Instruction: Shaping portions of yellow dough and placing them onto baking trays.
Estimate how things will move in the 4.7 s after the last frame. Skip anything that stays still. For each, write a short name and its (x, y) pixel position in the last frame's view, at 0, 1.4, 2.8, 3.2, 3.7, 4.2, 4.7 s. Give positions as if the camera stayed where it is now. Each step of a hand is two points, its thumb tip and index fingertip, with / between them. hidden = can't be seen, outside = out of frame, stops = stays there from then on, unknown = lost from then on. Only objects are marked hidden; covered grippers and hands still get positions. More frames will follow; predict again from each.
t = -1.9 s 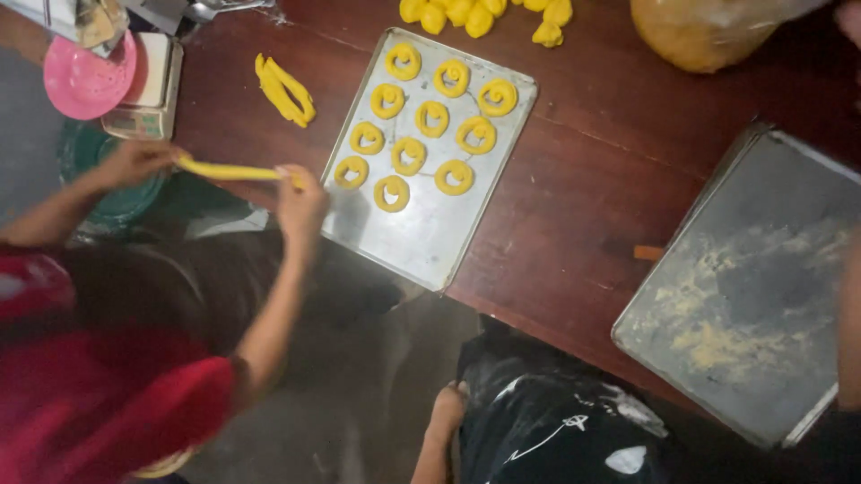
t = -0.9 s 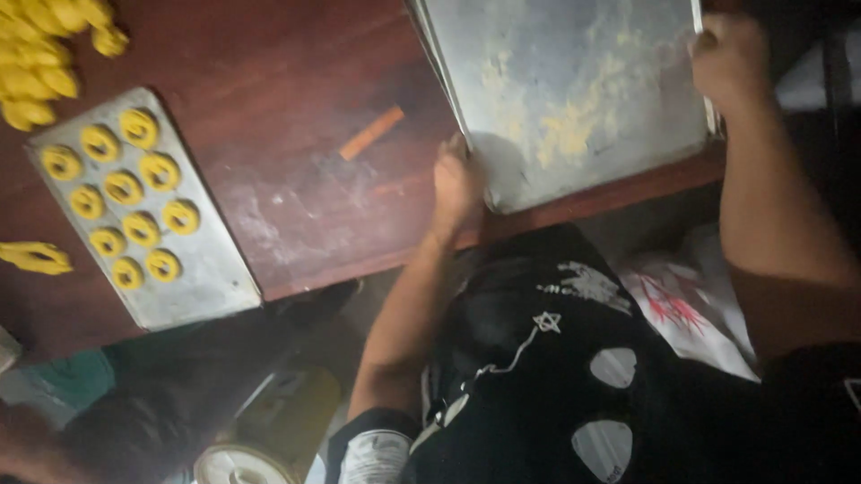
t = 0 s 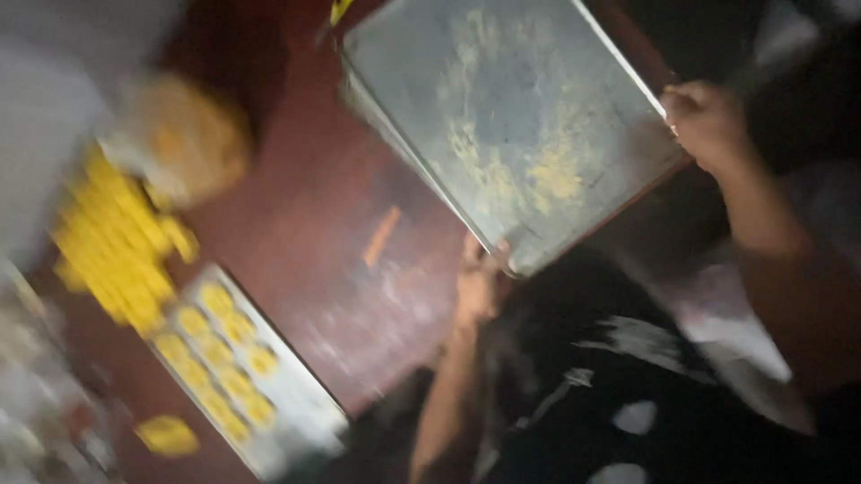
plastic bag of orange filling: (182, 138) (182, 138) (182, 138) (182, 138) (182, 138) (106, 169) (68, 166)
dark grey baking tray: (511, 121) outside outside (479, 126) (380, 161) stops
left hand: (501, 246)/(491, 221) outside (696, 328)/(705, 294) (476, 351)/(470, 326) (313, 383)/(303, 370) (5, 351)/outside outside

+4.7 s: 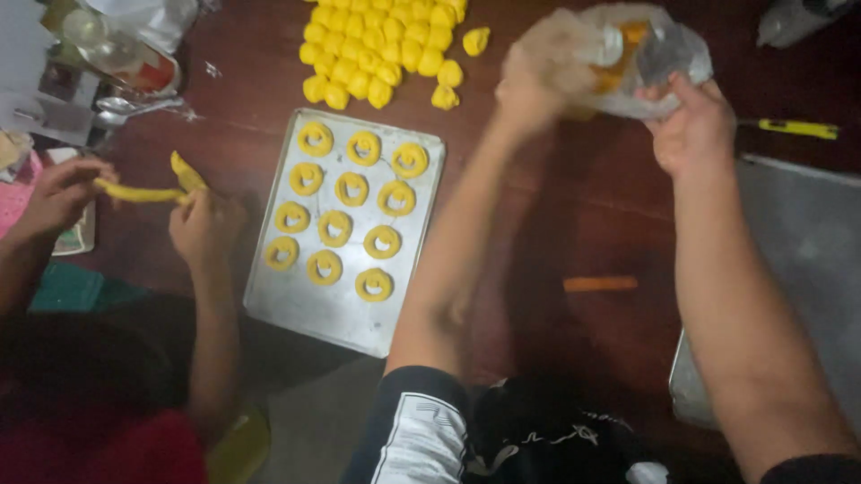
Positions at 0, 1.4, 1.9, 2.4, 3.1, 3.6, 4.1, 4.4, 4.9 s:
plastic bag of orange filling: (619, 60) (628, 274) (628, 274) (679, 165) (671, 199) (668, 176) stops
yellow dough portion: (445, 97) (445, 97) (445, 97) (445, 97) (445, 97) (460, 97) (527, 190) (568, 265) (625, 194)
left hand: (571, 46)/(557, 34) (503, 265)/(474, 236) (553, 296)/(518, 264) (606, 179)/(587, 144) (608, 223)/(583, 198) (492, 116)/(477, 95) (525, 191)/(527, 182) (562, 260)/(573, 249) (512, 296)/(497, 274)
right hand: (676, 73)/(670, 69) (797, 375)/(794, 347) (644, 319)/(682, 287) (705, 204)/(756, 183) (660, 231)/(721, 199) (676, 267)/(703, 256) (648, 286)/(676, 254) (577, 272)/(576, 258) (705, 153)/(709, 148)

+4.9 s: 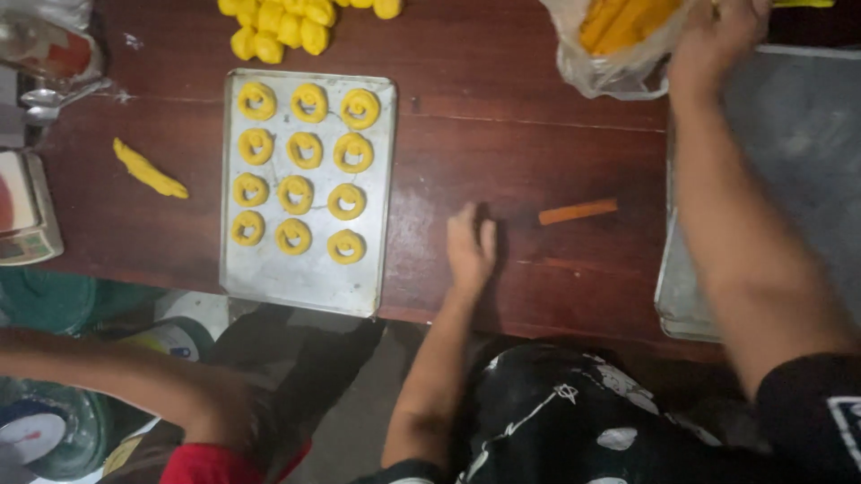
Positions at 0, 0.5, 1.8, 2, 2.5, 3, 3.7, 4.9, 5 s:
yellow dough portion: (604, 73) outside (527, 268) (531, 284) (497, 254) (496, 254) (495, 259) stops
left hand: (492, 217)/(472, 197) (503, 220)/(483, 199) (514, 299)/(528, 253) (521, 303)/(528, 260) (507, 240)/(516, 227) (507, 253)/(495, 221) (489, 275)/(473, 235) (490, 262)/(486, 254) (494, 251)/(485, 238)
right hand: (693, 5)/outside outside (555, 292)/(560, 252) (537, 307)/(546, 271) (541, 301)/(551, 277) (545, 287)/(549, 273) (500, 261)/(496, 230) (507, 265)/(503, 255) (515, 271)/(509, 256)

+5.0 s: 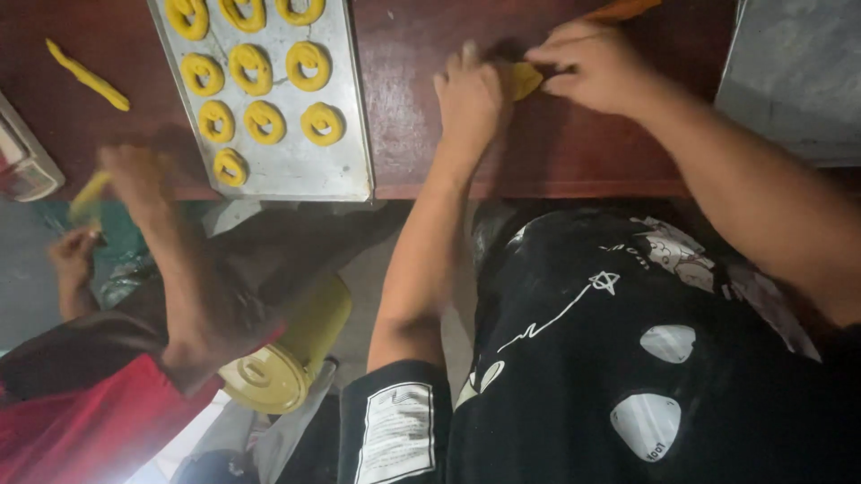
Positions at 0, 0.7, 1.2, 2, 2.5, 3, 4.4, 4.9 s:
yellow dough portion: (523, 81) (507, 92) (503, 101) (495, 117) (491, 111) (487, 105) (506, 99) (512, 109)
left hand: (519, 67)/(505, 51) (514, 75)/(508, 29) (534, 25)/outside (490, 110)/(478, 85) (524, 111)/(492, 71) (490, 110)/(478, 84) (505, 97)/(504, 51) (514, 126)/(509, 112)
right hand: (550, 86)/(539, 67) (598, 110)/(603, 88) (600, 111)/(604, 88) (676, 8)/outside unknown

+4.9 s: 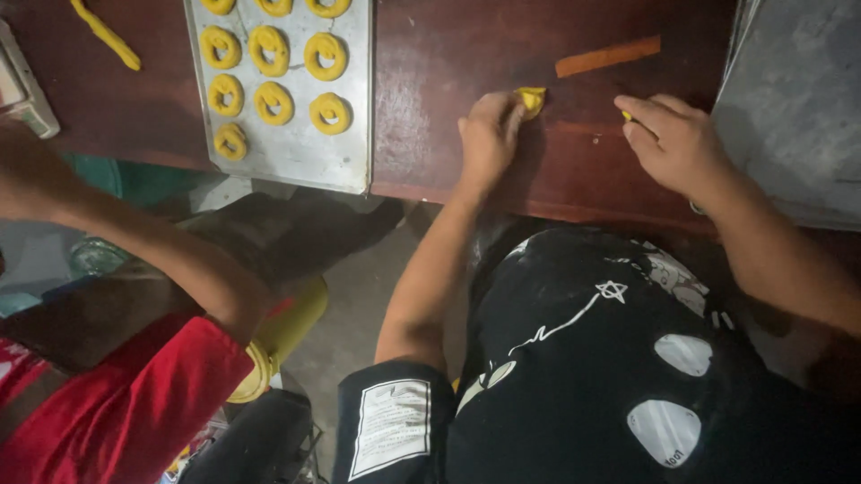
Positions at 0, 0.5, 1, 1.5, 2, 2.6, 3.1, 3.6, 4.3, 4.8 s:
yellow dough portion: (530, 101) (537, 85) (534, 65) (535, 70) (529, 81) (668, 70) outside outside outside outside
left hand: (529, 119)/(526, 104) (540, 83)/(549, 68) (535, 76)/(523, 70) (531, 81)/(523, 71) (512, 82)/(508, 58) (609, 75)/(623, 54) (568, 85)/(554, 46) (570, 86)/(556, 46) outside outside
right hand: (631, 125)/(623, 99) (607, 147)/(605, 117) (569, 112)/(566, 82) (572, 109)/(557, 77) (551, 95)/(547, 49) (647, 90)/(633, 69) outside outside outside outside

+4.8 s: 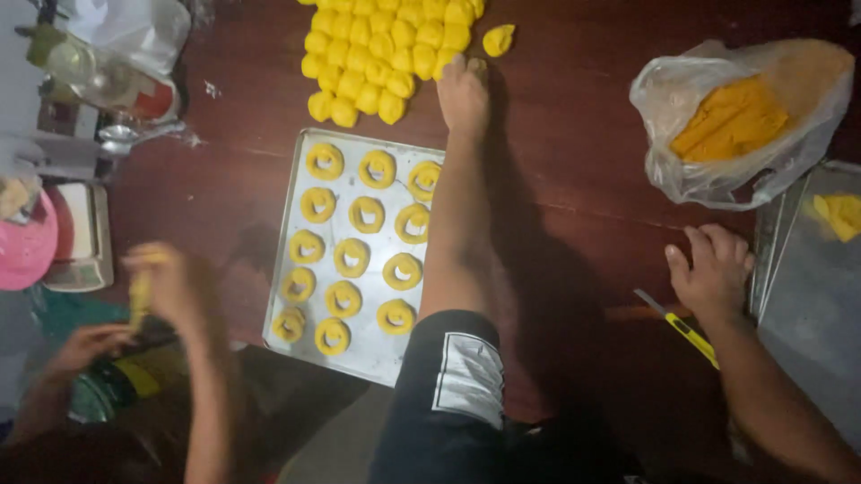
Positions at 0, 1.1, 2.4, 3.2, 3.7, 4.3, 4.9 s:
yellow dough portion: (451, 62) (608, 293) (593, 294) (583, 296) (609, 320) (602, 315) (606, 331)
left hand: (482, 65)/(476, 51) (593, 296)/(596, 279) (588, 282)/(589, 275) (573, 282)/(577, 273) (599, 305)/(594, 285) (586, 334)/(589, 289) (587, 330)/(592, 316)
right hand: (668, 241)/(689, 227) (683, 146)/(729, 118) (718, 140)/(731, 117) (734, 194)/(741, 185) (624, 317)/(620, 306) (626, 334)/(623, 296) (596, 329)/(599, 323)

